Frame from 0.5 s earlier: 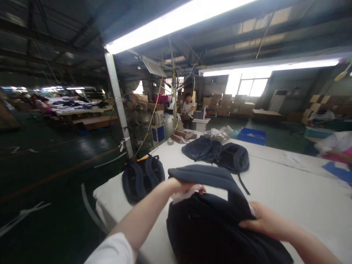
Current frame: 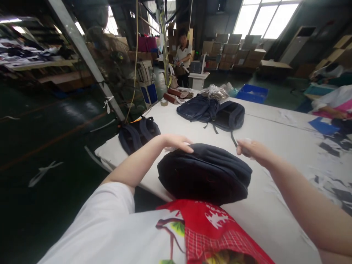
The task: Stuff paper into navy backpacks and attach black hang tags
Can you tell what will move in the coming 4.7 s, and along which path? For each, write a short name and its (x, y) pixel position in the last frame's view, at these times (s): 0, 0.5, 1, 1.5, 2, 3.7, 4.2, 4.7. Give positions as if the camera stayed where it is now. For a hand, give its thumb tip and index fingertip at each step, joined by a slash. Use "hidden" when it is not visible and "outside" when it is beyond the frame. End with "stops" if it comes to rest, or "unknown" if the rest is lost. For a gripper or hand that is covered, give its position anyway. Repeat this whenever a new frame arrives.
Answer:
navy backpack: (205, 175) (199, 171) (208, 170) (210, 170) (205, 170) (218, 176) (225, 167) (201, 172)
crumpled white cloth: (169, 149) hidden hidden hidden hidden (195, 164) (194, 165) (179, 151)
small white paper packet: (247, 142) (229, 159) (230, 163) (238, 159) (244, 145) hidden hidden hidden
left hand: (193, 154)/(195, 151) (215, 143)/(215, 152) (220, 146)/(221, 152) (221, 149)/(220, 156) (208, 150)/(207, 157) (212, 167)/(200, 175) (209, 171)/(194, 175) (192, 153)/(187, 161)
right hand: (236, 140)/(239, 155) (219, 158)/(219, 160) (226, 162)/(222, 158) (235, 157)/(231, 159) (248, 146)/(243, 147) unknown

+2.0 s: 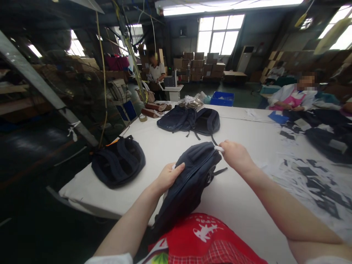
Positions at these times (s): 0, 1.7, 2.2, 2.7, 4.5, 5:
navy backpack: (188, 183) (199, 188) (204, 177) (182, 188) (190, 170) (192, 184)
crumpled white cloth: hidden (175, 181) (175, 182) (157, 171) (158, 167) (167, 177)
left hand: (186, 162)/(188, 169) (190, 181)/(182, 191) (189, 185)/(177, 192) (171, 170)/(168, 179) (169, 159)/(167, 173) (180, 155)/(184, 164)

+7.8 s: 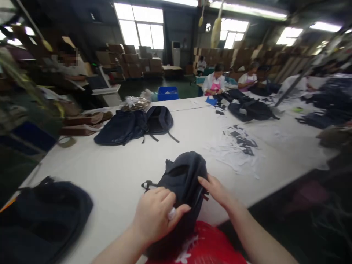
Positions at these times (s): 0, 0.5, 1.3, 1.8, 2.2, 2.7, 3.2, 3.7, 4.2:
navy backpack: (181, 192) (183, 177) (181, 178) (179, 180) (190, 182) stops
bunch of black hang tags: hidden hidden (257, 147) (250, 149) (267, 143) (273, 164) (232, 171) (236, 170) (235, 172)
crumpled white cloth: (172, 213) (197, 189) (226, 181) (221, 178) (234, 162) (226, 165) (214, 170) (214, 178) (227, 188)
left hand: (188, 204)/(176, 207) (196, 183)/(194, 176) (227, 179)/(222, 174) (221, 176)/(219, 175) (237, 158)/(235, 159) (251, 162)/(251, 159) (217, 160)/(221, 164) (213, 157)/(216, 162) (226, 163)/(228, 165)
right hand: (198, 178)/(197, 183) (210, 180)/(202, 188) (252, 159)/(251, 161) (247, 146)/(249, 147) (261, 146)/(255, 144) (267, 167)/(258, 166) unknown

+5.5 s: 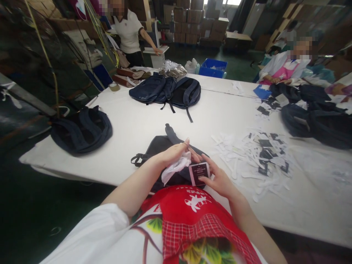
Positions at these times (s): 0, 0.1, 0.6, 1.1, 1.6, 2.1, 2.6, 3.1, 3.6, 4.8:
navy backpack: (171, 155) (171, 155) (171, 155) (171, 155) (177, 160) (177, 158) (178, 156) (171, 155) stops
bunch of black hang tags: (200, 173) (201, 173) (200, 166) (197, 164) (173, 178) (171, 180) (168, 172) (166, 165) (173, 181) (198, 169)
crumpled white cloth: (176, 168) (177, 168) (177, 165) (189, 173) (185, 159) (185, 161) (194, 169) (191, 170) (180, 170) (184, 177)
left hand: (190, 138)/(197, 162) (188, 138)/(199, 162) (184, 135)/(199, 151) (200, 151)/(200, 146) (198, 163)/(193, 153) (197, 166)/(193, 158) (205, 181)/(200, 168) (193, 176)/(189, 163) (180, 179)/(183, 171) (198, 156)/(196, 165)
right hand: (201, 179)/(202, 157) (201, 176)/(200, 162) (206, 165)/(206, 170) (196, 166)/(194, 167) (210, 171)/(210, 174) unknown

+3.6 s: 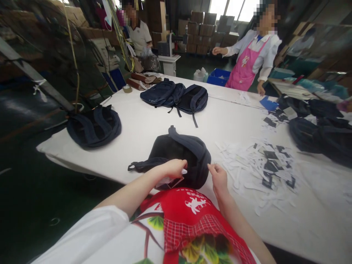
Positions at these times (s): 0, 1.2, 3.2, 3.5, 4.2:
navy backpack: (179, 158) (179, 158) hidden outside hidden
bunch of black hang tags: (175, 181) (201, 171) hidden outside hidden
crumpled white cloth: (183, 172) (186, 178) hidden (161, 165) (171, 181)
left hand: (182, 180)/(185, 173) (201, 159)/(199, 167) unknown
right hand: (208, 165)/(212, 171) (201, 174)/(196, 164) unknown

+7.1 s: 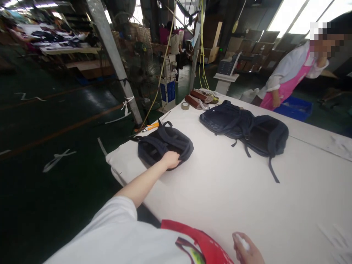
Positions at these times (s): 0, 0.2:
navy backpack: (165, 147) (190, 153)
left hand: (182, 161)/(177, 160) (197, 147)/(190, 148)

